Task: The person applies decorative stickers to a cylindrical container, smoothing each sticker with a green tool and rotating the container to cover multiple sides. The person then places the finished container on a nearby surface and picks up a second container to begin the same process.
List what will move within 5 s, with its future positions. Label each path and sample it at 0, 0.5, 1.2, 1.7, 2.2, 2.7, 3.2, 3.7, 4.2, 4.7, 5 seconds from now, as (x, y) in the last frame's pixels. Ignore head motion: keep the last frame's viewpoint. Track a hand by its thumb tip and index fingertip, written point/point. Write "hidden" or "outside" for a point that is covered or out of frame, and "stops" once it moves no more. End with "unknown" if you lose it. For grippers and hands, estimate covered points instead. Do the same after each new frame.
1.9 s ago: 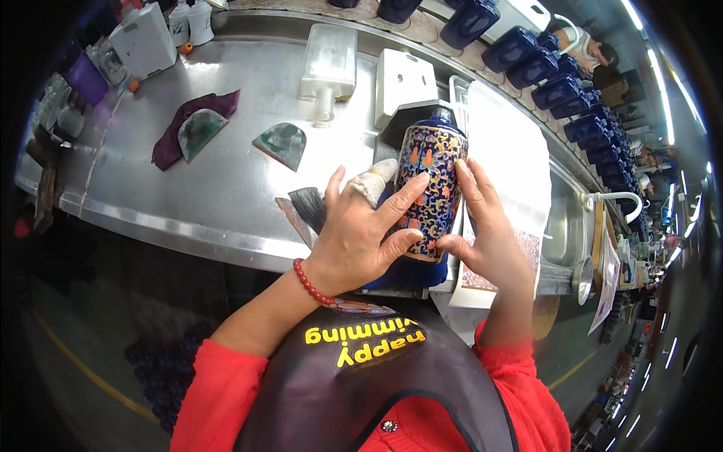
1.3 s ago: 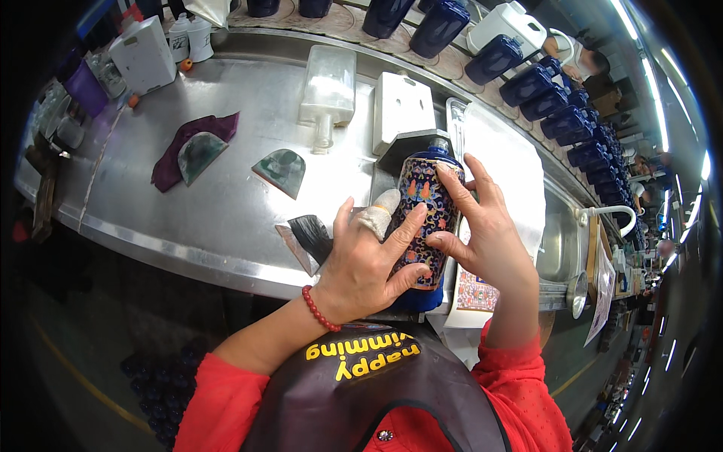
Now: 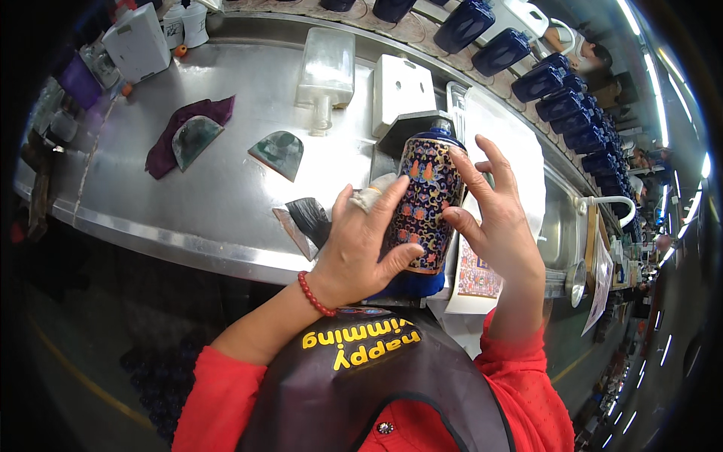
left hand: (421, 254)/(402, 180) (401, 243)/(384, 177) (405, 258)/(394, 186) (403, 254)/(395, 185) (401, 255)/(393, 186) (413, 284)/(446, 230) (415, 268)/(436, 204) (404, 273)/(399, 194) (423, 258)/(424, 192) (399, 277)/(393, 208) (398, 280)/(402, 228)
right hand: (440, 213)/(451, 152) (434, 241)/(452, 168) (426, 261)/(452, 172) (425, 257)/(449, 176) (422, 257)/(447, 176) (432, 259)/(470, 179) (414, 266)/(464, 207) (413, 263)/(462, 209) (425, 256)/(443, 211) (409, 267)/(445, 219) (408, 266)/(436, 224)

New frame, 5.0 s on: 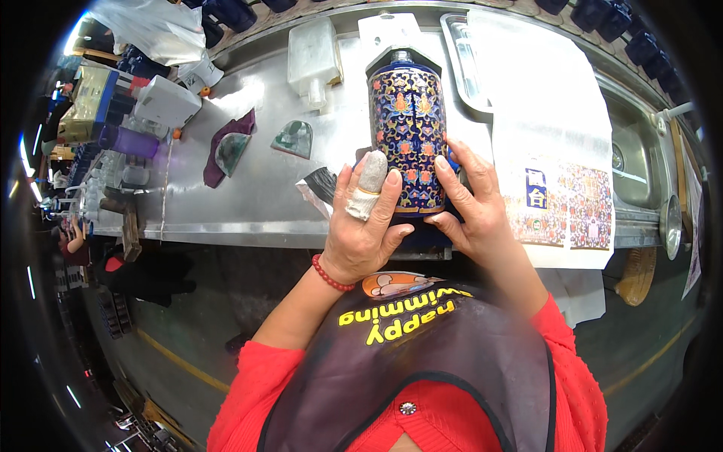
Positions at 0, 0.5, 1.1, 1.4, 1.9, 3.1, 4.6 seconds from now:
left hand: (414, 231)/(397, 174) (403, 193)/(383, 140) (407, 199)/(383, 138) (395, 178)/(376, 127) (403, 175)/(382, 113) (398, 256)/(418, 211) (409, 202)/(369, 137)

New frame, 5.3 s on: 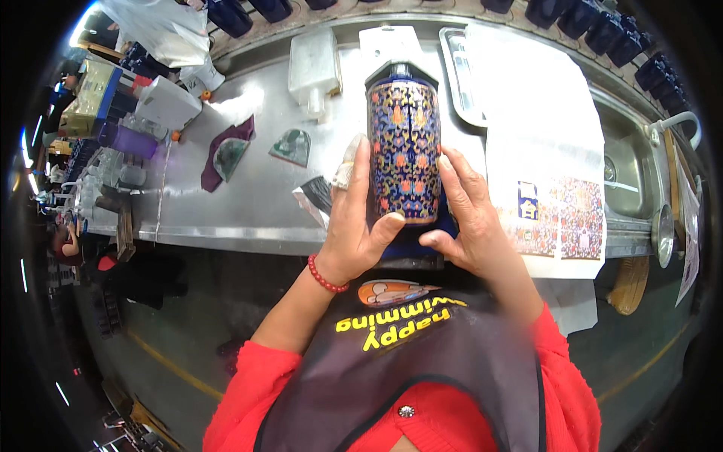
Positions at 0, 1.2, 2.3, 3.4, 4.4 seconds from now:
left hand: (407, 216)/(362, 141) (416, 151)/(395, 91) (409, 146)/(398, 91) (405, 205)/(388, 115) (409, 219)/(388, 117)
right hand: (421, 228)/(434, 161) (413, 168)/(423, 104) (412, 160)/(422, 95) (425, 194)/(430, 123) unknown

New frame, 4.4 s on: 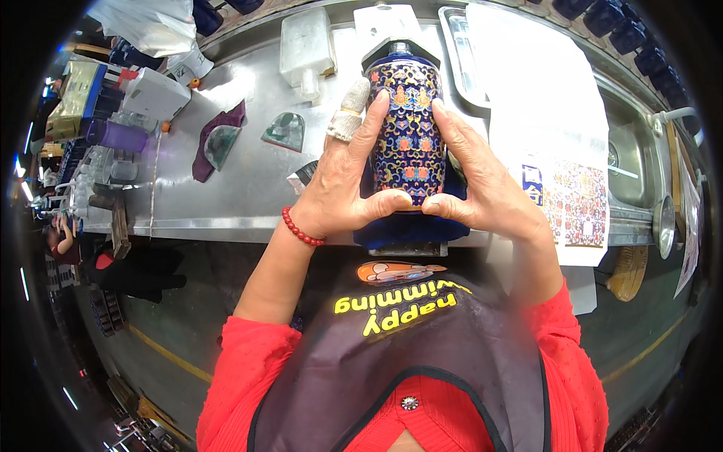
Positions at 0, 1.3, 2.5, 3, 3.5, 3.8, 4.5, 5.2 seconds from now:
green half-round scraper: hidden (496, 138) (425, 109) (416, 215) (430, 158) (442, 231) (470, 224) (461, 220)
left hand: (411, 206)/(387, 98) (404, 234)/(406, 204) (415, 215)/(368, 145) (414, 214)/(367, 141) (416, 211)/(368, 129) (415, 212)/(361, 127) (399, 210)/(360, 138) (400, 206)/(382, 139)

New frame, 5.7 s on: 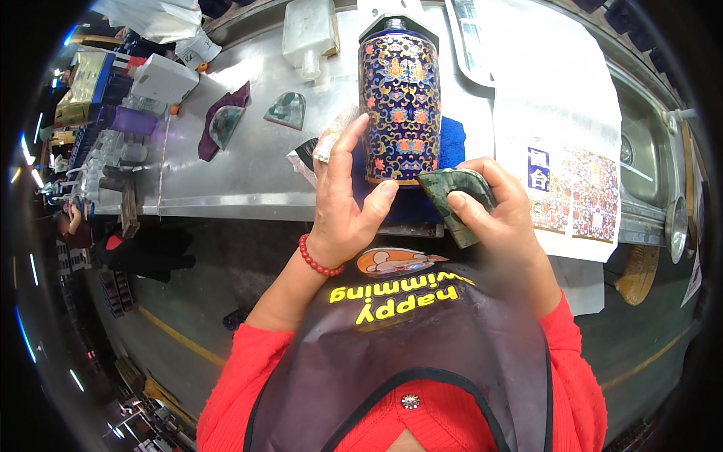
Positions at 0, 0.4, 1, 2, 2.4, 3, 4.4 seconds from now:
green half-round scraper: (456, 200) (456, 201) (453, 186) (453, 186) (452, 131) hidden (460, 73)
left hand: (389, 184)/(362, 120) (399, 180)/(361, 113) (397, 176)/(359, 112) (399, 180)/(359, 114) (399, 195)/(378, 104) (385, 96)/(384, 45) (400, 184)/(357, 78)
right hand: (449, 196)/(449, 182) (450, 196)/(451, 183) (453, 210)/(419, 180) (452, 211)/(419, 180) (454, 134)/(456, 109) (473, 103)/(443, 45) (464, 84)/(453, 48)

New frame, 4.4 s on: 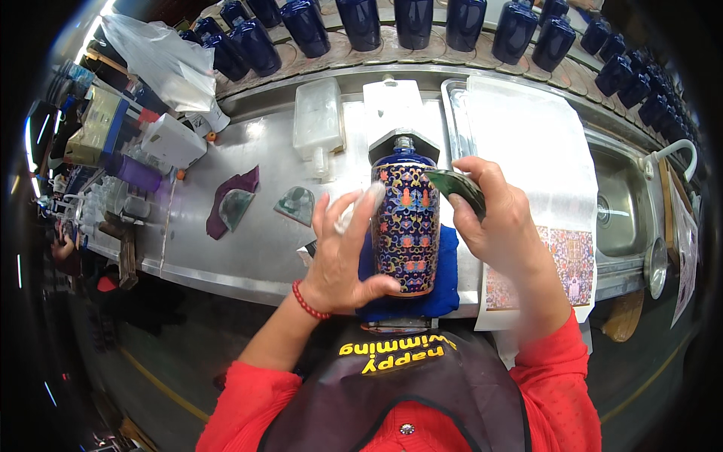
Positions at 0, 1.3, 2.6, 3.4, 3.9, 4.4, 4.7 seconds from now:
green half-round scraper: (456, 189) (425, 334) (439, 296) (422, 321) (451, 293) (445, 313) (464, 273)
left hand: (403, 288)/(369, 195) (417, 289)/(369, 210) (392, 280)/(372, 208) (407, 284)/(371, 211) (409, 294)/(370, 210) (403, 292)/(368, 214) (405, 324)/(379, 261)
right hand: (458, 198)/(452, 167) (434, 319)/(418, 310) (451, 303)/(437, 298) (440, 319)/(427, 313) (449, 307)/(441, 297) (447, 311)/(445, 302) (454, 277)/(463, 261)

